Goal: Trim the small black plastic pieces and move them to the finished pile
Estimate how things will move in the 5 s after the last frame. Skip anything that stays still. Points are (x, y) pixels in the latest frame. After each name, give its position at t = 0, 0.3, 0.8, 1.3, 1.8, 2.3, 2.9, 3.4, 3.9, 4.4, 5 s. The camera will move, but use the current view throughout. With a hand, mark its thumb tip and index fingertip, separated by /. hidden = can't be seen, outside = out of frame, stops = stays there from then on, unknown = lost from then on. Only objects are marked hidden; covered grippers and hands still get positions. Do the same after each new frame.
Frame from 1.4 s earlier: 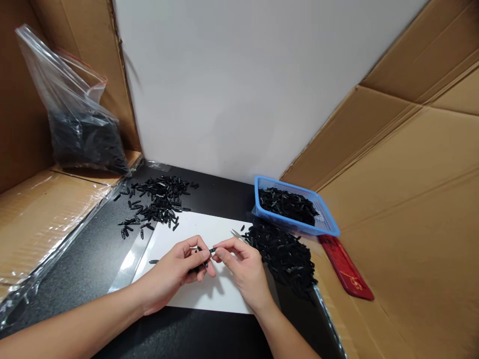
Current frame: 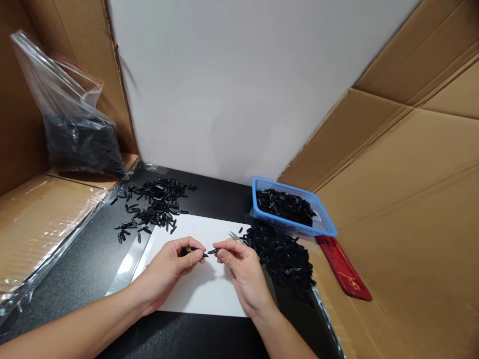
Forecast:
bunch of small black plastic pieces: (214, 251) (223, 254) (223, 252) (225, 257) (214, 248) (214, 254) (214, 252) (223, 256) (225, 258) (229, 255) (224, 261)
left hand: (208, 251)/(204, 256) (210, 253)/(205, 254) (206, 245)/(208, 246) (207, 249)/(200, 255) (201, 257)/(206, 246) (209, 252)/(205, 246) (212, 254)/(203, 259) (212, 261)/(202, 260) (208, 250)/(203, 253) (204, 246)/(207, 245) (207, 250)/(206, 250)
right hand: (216, 249)/(214, 246) (221, 241)/(217, 253) (216, 246)/(213, 248) (226, 238)/(220, 249) (217, 245)/(215, 251) (217, 247)/(215, 252) (217, 245)/(219, 256) (210, 249)/(210, 256) (222, 240)/(219, 254) (214, 247)/(212, 253) (225, 238)/(219, 253)

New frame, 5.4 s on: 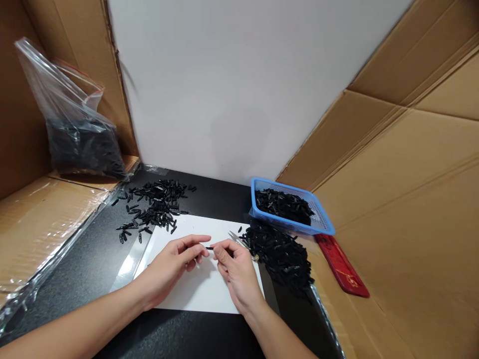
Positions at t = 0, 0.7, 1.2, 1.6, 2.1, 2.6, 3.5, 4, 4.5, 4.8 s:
bunch of small black plastic pieces: (228, 253) (227, 257) (225, 261) (228, 257) (226, 254) (222, 256) (224, 262) (225, 256) stops
left hand: (206, 248)/(212, 240) (202, 253)/(208, 236) (205, 248)/(209, 242) (206, 243)/(210, 251) (210, 251)/(207, 262) (204, 248)/(203, 245) (206, 252)/(209, 245) (208, 255)/(211, 242) (204, 257)/(206, 232) (203, 252)/(199, 234)
right hand: (213, 245)/(212, 251) (224, 238)/(222, 248) (203, 254)/(198, 253) (209, 248)/(203, 244) (211, 246)/(210, 251) (217, 242)/(214, 246) (217, 242)/(217, 254) (209, 248)/(206, 249) (207, 247)/(206, 252) (206, 249)/(206, 254)

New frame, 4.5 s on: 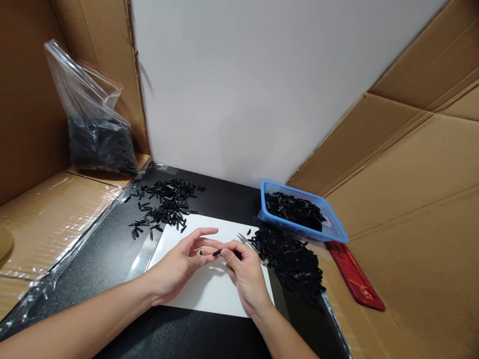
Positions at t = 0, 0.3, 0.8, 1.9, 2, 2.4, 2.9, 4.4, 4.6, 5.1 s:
handful of small black plastic pieces: (201, 253) (205, 250) (211, 253) hidden hidden hidden hidden hidden hidden hidden
handful of small black plastic pieces: hidden hidden hidden (172, 208) (175, 207) (182, 201) (182, 224) (203, 255) (203, 256) (205, 267)
bunch of small black plastic pieces: (237, 255) (236, 257) (237, 265) (239, 261) (240, 260) (245, 251) (242, 255) (238, 257) (239, 257) (236, 255)
left hand: (217, 256)/(218, 232) (216, 251)/(211, 233) (215, 243)/(214, 239) (187, 229)/(189, 212) (191, 223)/(190, 212) (197, 207)/(189, 202) (195, 198)/(186, 220) (226, 254)/(220, 265) (226, 254)/(219, 265) (225, 249)/(224, 262)
right hand: (220, 246)/(218, 252) (219, 248)/(217, 253) (232, 240)/(228, 250) (230, 254)/(222, 249) (230, 252)/(222, 247) (233, 242)/(228, 243) (234, 247)/(227, 241) (229, 251)/(222, 250) (228, 250)/(222, 250) (232, 248)/(225, 246)

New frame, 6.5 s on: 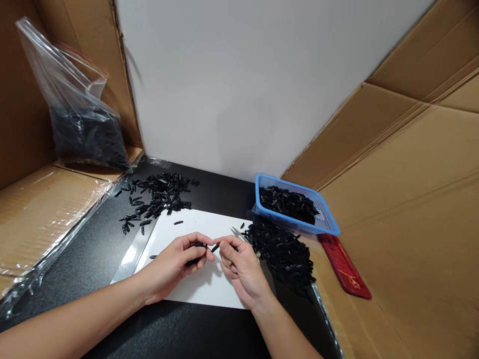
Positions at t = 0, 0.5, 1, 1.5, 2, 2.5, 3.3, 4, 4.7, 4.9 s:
left hand: (212, 246)/(214, 244) (214, 249)/(211, 246) (215, 250)/(211, 247) (213, 248)/(215, 249) (216, 248)/(210, 250) (209, 237)/(216, 239) (212, 235)/(222, 243) (215, 245)/(211, 263) (208, 239)/(208, 247) (212, 241)/(201, 254)
right hand: (220, 241)/(214, 244) (222, 241)/(215, 239) (227, 235)/(225, 249) (217, 242)/(220, 251) (220, 240)/(216, 240) (216, 240)/(217, 253) (204, 246)/(207, 253) (216, 240)/(217, 249) (219, 241)/(215, 240) (225, 236)/(223, 250)

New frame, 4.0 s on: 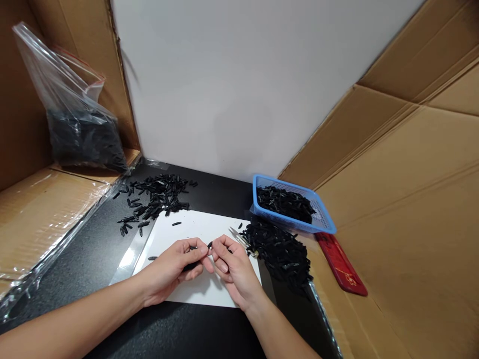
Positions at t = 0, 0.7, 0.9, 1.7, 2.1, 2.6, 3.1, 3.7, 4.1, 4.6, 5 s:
handful of small black plastic pieces: (192, 263) (191, 259) (188, 257) (190, 256) (188, 256) (191, 262) (191, 256) (187, 257) (185, 252) (184, 253) (189, 252)
left hand: (213, 246)/(209, 263) (206, 240)/(206, 248) (209, 241)/(199, 254) (210, 246)/(208, 245) (203, 236)/(207, 249) (211, 244)/(209, 249) (210, 242)/(202, 248) (202, 233)/(198, 249) (206, 238)/(206, 243) (200, 237)/(202, 239) (208, 241)/(209, 245)
right hand: (214, 240)/(215, 249) (216, 241)/(212, 240) (222, 236)/(220, 250) (217, 240)/(213, 238) (218, 241)/(214, 241) (219, 240)/(217, 245) (208, 244)/(206, 249) (212, 243)/(208, 242) (215, 239)/(215, 248) (214, 240)/(215, 248) (216, 241)/(215, 240)

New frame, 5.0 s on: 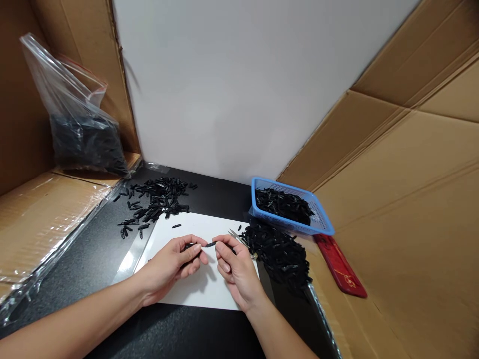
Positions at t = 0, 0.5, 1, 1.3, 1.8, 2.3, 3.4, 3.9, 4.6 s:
bunch of small black plastic pieces: (228, 250) (226, 257) (225, 255) (226, 251) (224, 260) (222, 261) (221, 262) (226, 255) (227, 259)
left hand: (208, 243)/(208, 247) (204, 243)/(212, 236) (208, 241)/(205, 253) (205, 238)/(204, 246) (204, 236)/(201, 252) (210, 247)/(200, 255) (207, 248)/(204, 244) (207, 245)/(202, 246) (209, 248)/(206, 243)
right hand: (216, 243)/(214, 242) (222, 241)/(222, 248) (208, 246)/(209, 252) (212, 244)/(211, 244) (216, 243)/(214, 244) (209, 244)/(211, 254) (216, 239)/(214, 253) (207, 247)/(207, 251) (222, 237)/(221, 248)

